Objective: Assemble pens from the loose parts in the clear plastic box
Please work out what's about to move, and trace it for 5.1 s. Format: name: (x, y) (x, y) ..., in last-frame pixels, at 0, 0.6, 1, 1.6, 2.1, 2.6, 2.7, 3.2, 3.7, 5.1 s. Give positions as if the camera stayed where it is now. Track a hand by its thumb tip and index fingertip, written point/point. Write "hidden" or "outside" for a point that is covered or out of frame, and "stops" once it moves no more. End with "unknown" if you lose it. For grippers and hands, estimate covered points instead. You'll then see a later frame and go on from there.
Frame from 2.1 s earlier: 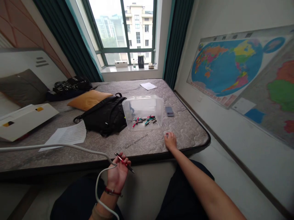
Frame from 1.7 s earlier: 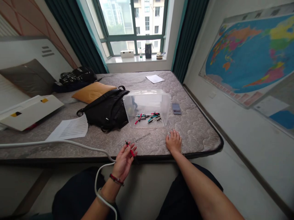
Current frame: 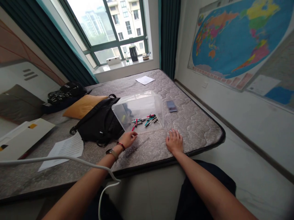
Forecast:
red pen barrel: hidden hidden (139, 120) (138, 143) (132, 148) (132, 147) (132, 147) (131, 147) (129, 148) (132, 147)
left hand: (136, 136)/(137, 136) (136, 124)/(138, 125) (138, 123)/(138, 125) (139, 144)/(139, 143) (132, 149)/(133, 147) (131, 150)/(133, 149) (131, 150)/(132, 149) (130, 150)/(132, 149) (129, 148)/(131, 147) (132, 149)/(133, 149)

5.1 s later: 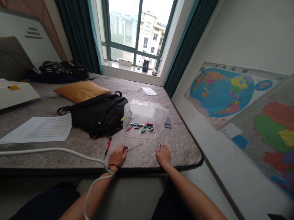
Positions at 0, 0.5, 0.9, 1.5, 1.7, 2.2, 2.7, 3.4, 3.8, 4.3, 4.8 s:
red pen barrel: (125, 148) (124, 147) (124, 147) (124, 146) (124, 147) (124, 147) (124, 147) (123, 147) (117, 146) (120, 143) (123, 149)
left hand: (125, 150)/(125, 149) (124, 148)/(125, 149) (124, 148)/(124, 149) (124, 147)/(124, 148) (124, 147)/(125, 148) (124, 148)/(125, 149) (124, 147)/(125, 150) (123, 147)/(124, 149) (117, 146)/(120, 145) (122, 143)/(124, 142) (123, 147)/(125, 148)
right hand: (160, 149)/(161, 144) (150, 136)/(148, 136) (146, 131)/(144, 132) (146, 135)/(144, 134) (142, 139)/(142, 139) (138, 140)/(139, 140) (128, 133)/(129, 133) (132, 140)/(133, 140) (137, 146)/(138, 145) (141, 145)/(140, 142) (140, 149)/(142, 147)

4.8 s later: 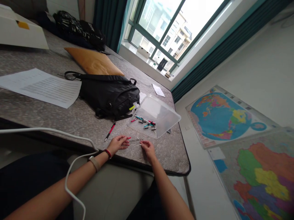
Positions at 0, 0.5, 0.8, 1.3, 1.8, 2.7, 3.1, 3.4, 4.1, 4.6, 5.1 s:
red pen barrel: (127, 139) (131, 139) (131, 140) (131, 140) (130, 139) (128, 138) (130, 139) (130, 137) (132, 143) (131, 140) (131, 138)
left hand: (129, 137)/(128, 139) (132, 143)/(132, 139) (132, 144)/(132, 141) (132, 143)/(131, 140) (132, 143)/(131, 140) (132, 140)/(129, 139) (133, 141)/(130, 140) (132, 140)/(131, 138) (131, 145)/(132, 144) (134, 140)/(132, 141) (135, 138)/(133, 138)
right hand: (142, 145)/(143, 142) (141, 147)/(140, 146) (139, 140)/(139, 139) (139, 136)/(139, 135) (138, 138)/(137, 139) (140, 139)/(141, 139) (147, 131)/(147, 131) (153, 132)/(153, 130) (150, 128)/(149, 129) (150, 127)/(149, 128) (148, 124)/(149, 125)

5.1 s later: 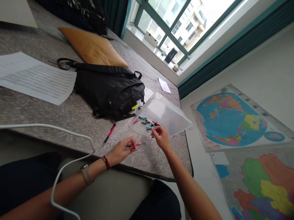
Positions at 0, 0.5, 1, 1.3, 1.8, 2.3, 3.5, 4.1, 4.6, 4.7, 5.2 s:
right hand: (153, 130)/(154, 131) (145, 153)/(146, 152) (149, 152)/(151, 151) (143, 153)/(144, 151) (156, 145)/(156, 141) (160, 129)/(158, 128) (156, 127)/(154, 128) (153, 128)/(153, 127) (144, 140)/(145, 141) stops

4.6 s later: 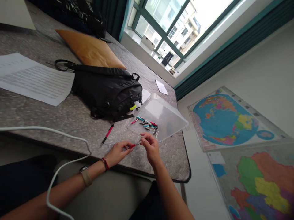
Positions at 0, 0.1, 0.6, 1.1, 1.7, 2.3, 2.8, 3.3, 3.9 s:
right hand: (142, 139)/(143, 140) (143, 139)/(144, 140) (144, 139)/(145, 139) (145, 140)/(145, 141) (146, 141)/(146, 140) (141, 145)/(142, 145) (152, 135)/(152, 135) (148, 130)/(146, 128) (148, 128)/(147, 127)

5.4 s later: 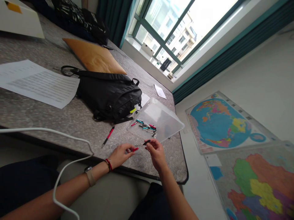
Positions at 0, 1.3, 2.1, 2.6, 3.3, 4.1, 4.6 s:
red pen barrel: (133, 150) (135, 196) outside (135, 176) (141, 147) (140, 156) (139, 157)
black pen grip section: (147, 142) (142, 179) outside (149, 171) (146, 142) (144, 150) (142, 149)
left hand: (135, 153)/(136, 151) (139, 202)/(137, 195) outside (141, 182)/(136, 178) (144, 149)/(140, 150) (140, 159)/(137, 161) (140, 159)/(136, 160)
right hand: (147, 144)/(148, 142) (141, 187)/(136, 174) outside (147, 172)/(143, 164) (151, 143)/(147, 138) (145, 151)/(144, 150) (143, 151)/(142, 149)

